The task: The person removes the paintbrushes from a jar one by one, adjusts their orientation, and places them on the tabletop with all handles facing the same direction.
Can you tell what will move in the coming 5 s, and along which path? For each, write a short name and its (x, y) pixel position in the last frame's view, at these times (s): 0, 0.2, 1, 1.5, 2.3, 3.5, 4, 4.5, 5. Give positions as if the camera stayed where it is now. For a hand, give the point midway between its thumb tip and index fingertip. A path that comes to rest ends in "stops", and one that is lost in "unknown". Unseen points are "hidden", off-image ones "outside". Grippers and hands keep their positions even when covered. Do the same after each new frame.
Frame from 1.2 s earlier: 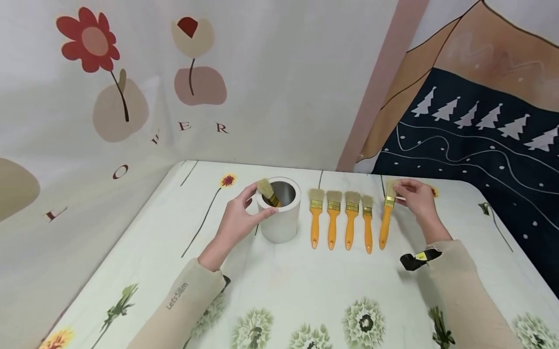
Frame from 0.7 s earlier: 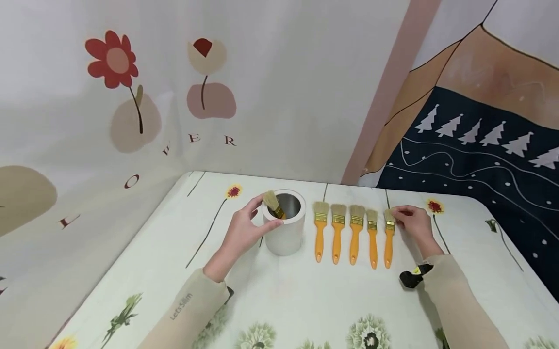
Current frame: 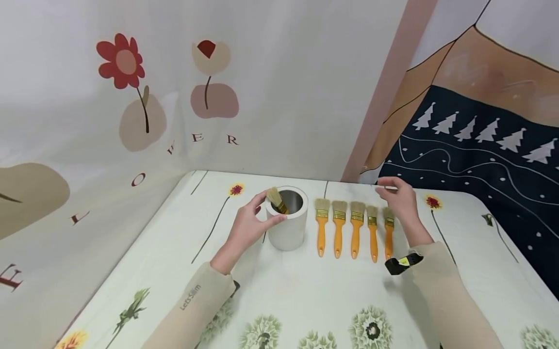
narrow paintbrush with orange handle: (279, 205) (279, 205) (279, 205) (279, 205) (281, 200) (396, 190) (407, 213) (408, 226) (406, 232)
right hand: (372, 184) (359, 176) (314, 172) (269, 185) (273, 189) (411, 157) (416, 179) (411, 194) (404, 202)

